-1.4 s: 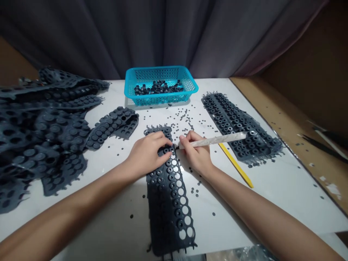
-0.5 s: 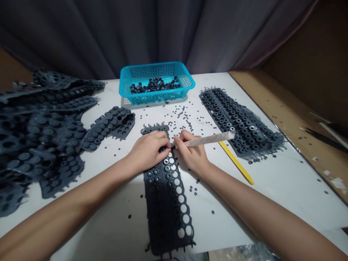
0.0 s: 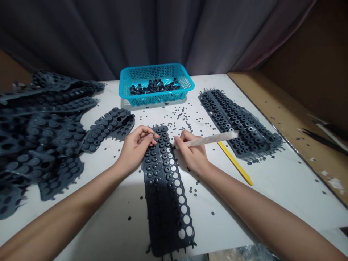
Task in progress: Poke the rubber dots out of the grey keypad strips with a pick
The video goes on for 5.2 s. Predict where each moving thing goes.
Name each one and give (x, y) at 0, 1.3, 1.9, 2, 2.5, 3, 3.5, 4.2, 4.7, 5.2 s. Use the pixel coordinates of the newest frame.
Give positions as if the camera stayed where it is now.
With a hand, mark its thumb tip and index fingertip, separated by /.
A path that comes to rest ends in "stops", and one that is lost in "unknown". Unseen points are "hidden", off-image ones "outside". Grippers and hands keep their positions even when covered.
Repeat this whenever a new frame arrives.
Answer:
white-handled pick: (206, 140) (202, 144) (206, 142) (209, 141) (203, 136) (198, 135) (195, 139) (199, 139) (204, 137) (203, 135)
small dark rubber dot: hidden (170, 145) (146, 126) (150, 127) hidden hidden hidden hidden hidden hidden
small dark rubber dot: hidden hidden hidden hidden hidden hidden (168, 136) (142, 124) (151, 127) hidden
left hand: (154, 135)/(153, 135) (167, 141)/(166, 143) (147, 120)/(149, 129) (149, 124)/(150, 129) (158, 131)/(163, 134) (165, 140)/(164, 138) (166, 136)/(164, 139) (140, 123)/(142, 126) (149, 126)/(152, 130) (155, 130)/(154, 125)
right hand: (177, 136)/(184, 147) (174, 136)/(182, 146) (174, 135)/(181, 146) (175, 133)/(181, 144) (173, 131)/(179, 140) stops

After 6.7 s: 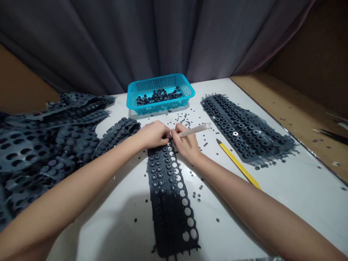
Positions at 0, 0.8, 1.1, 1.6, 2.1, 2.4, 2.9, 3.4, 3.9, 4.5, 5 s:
white-handled pick: (190, 131) (192, 130) (192, 130) (200, 129) (192, 130) (184, 133) (181, 133) (190, 135) (193, 135) (201, 134) (227, 110)
small dark rubber dot: hidden hidden hidden hidden hidden hidden hidden (155, 121) (161, 131) hidden hidden
left hand: (165, 140)/(166, 141) (151, 131)/(155, 133) (154, 125)/(158, 130) (155, 101)/(158, 94) (167, 137)/(168, 135) (166, 135)/(165, 136) (167, 132)/(166, 133) (153, 118)/(157, 123) (164, 136)/(163, 130) (147, 99)/(147, 94) (175, 131)/(177, 124)
right hand: (173, 130)/(179, 137) (173, 130)/(178, 137) (173, 130)/(178, 138) (177, 124)/(181, 133) (172, 127)/(178, 135) (169, 128)/(172, 135) (168, 129)/(169, 133) (170, 128)/(175, 135) (171, 128)/(176, 136) (171, 126)/(173, 130) (194, 95)/(196, 100)

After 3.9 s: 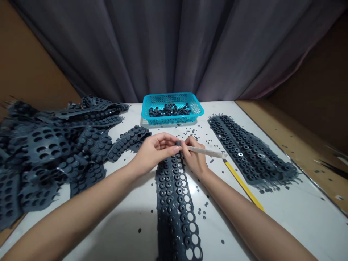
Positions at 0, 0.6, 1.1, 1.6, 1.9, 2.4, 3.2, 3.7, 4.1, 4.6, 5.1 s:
white-handled pick: (203, 151) (210, 150) (237, 133) (273, 138) (265, 204) (235, 158) (271, 224) (243, 199) (208, 144) (206, 149) (205, 151)
left hand: (181, 148)/(179, 143) (164, 113)/(164, 108) (188, 145)/(188, 139) (203, 155)/(196, 136) (184, 204)/(186, 177) (147, 187)/(140, 163) (143, 217)/(152, 186) (185, 250)/(183, 230) (171, 147)/(170, 143) stops
right hand: (182, 141)/(186, 149) (183, 139)/(184, 143) (207, 116)/(208, 120) (227, 109)/(234, 113) (245, 195)/(230, 226) (213, 154)/(204, 158) (233, 203)/(216, 208) (205, 190)/(206, 187) (184, 140)/(187, 142) (181, 145)/(184, 148) (180, 146)/(182, 150)

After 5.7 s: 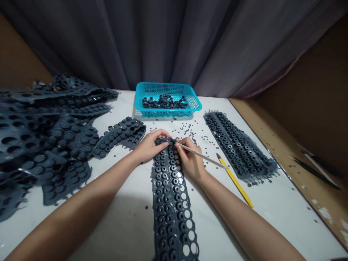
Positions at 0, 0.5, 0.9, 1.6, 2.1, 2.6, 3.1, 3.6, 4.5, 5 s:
white-handled pick: (200, 154) (203, 148) (202, 145) (185, 129) (183, 127) (183, 128) (187, 128) (184, 129) (183, 128) (208, 125)
small dark rubber dot: hidden hidden hidden hidden hidden hidden hidden hidden (165, 132) (172, 129)
left hand: (166, 144)/(170, 139) (165, 142)/(170, 135) (168, 142)/(172, 140) (169, 144)/(169, 142) (168, 141)/(167, 144) (167, 139)/(166, 142) (168, 144)/(170, 142) (168, 142)/(169, 144) (165, 132)/(165, 133) (172, 130)/(172, 128)
right hand: (177, 144)/(177, 147) (179, 141)/(180, 145) (180, 140)/(182, 143) (173, 132)/(177, 139) (172, 132)/(176, 137) (173, 132)/(175, 137) (173, 132)/(177, 137) (173, 133)/(175, 138) (172, 133)/(174, 138) (185, 119)/(180, 125)

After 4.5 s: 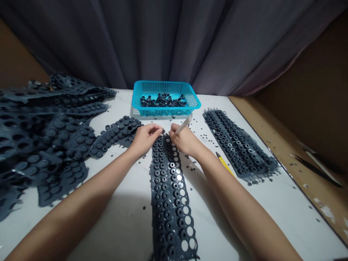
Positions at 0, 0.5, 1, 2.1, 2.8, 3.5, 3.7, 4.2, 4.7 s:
white-handled pick: (181, 127) (206, 122) (207, 141) (207, 134) (197, 138) (191, 142) (190, 140) (188, 138) (181, 137)
small dark rubber dot: (163, 131) (169, 128) (172, 130) hidden hidden hidden hidden hidden hidden
left hand: (163, 131)/(163, 131) (169, 129)/(169, 127) (172, 133)/(171, 128) (168, 144)/(172, 141) (168, 145)/(171, 143) (168, 141)/(168, 143) (167, 140)/(167, 142) (167, 144)/(168, 143) (166, 141)/(166, 144)
right hand: (170, 132)/(172, 137) (182, 117)/(177, 123) (173, 133)/(175, 127) (184, 127)/(182, 140) (179, 132)/(180, 145) (176, 134)/(178, 144) (176, 134)/(177, 144) (173, 134)/(173, 142) (170, 133)/(170, 140)

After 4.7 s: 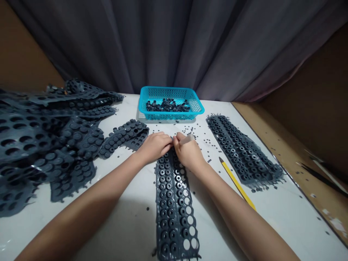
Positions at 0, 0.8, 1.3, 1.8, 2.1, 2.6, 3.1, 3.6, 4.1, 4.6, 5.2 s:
white-handled pick: (184, 141) (213, 132) (203, 159) (206, 184) (208, 190) (212, 125) (214, 129) (206, 143) (195, 145) (189, 146) (207, 149)
small dark rubber dot: hidden (171, 129) (178, 133) (174, 141) (176, 145) hidden hidden hidden hidden hidden hidden
left hand: (170, 144)/(170, 147) (173, 127)/(174, 131) (179, 134)/(181, 129) (180, 141)/(174, 137) (180, 149)/(174, 145) (171, 115)/(172, 122) (171, 127)/(171, 117) (175, 150)/(174, 148) (174, 151)/(174, 150) (174, 144)/(173, 146) (174, 147)/(176, 148)
right hand: (174, 137)/(174, 143) (188, 125)/(187, 136) (180, 137)/(184, 134) (175, 146)/(179, 136) (172, 150)/(174, 143) (191, 125)/(196, 131) (200, 124)/(191, 137) (191, 136)/(187, 148) (183, 139)/(181, 148) (181, 140)/(179, 145) (191, 142)/(190, 156)

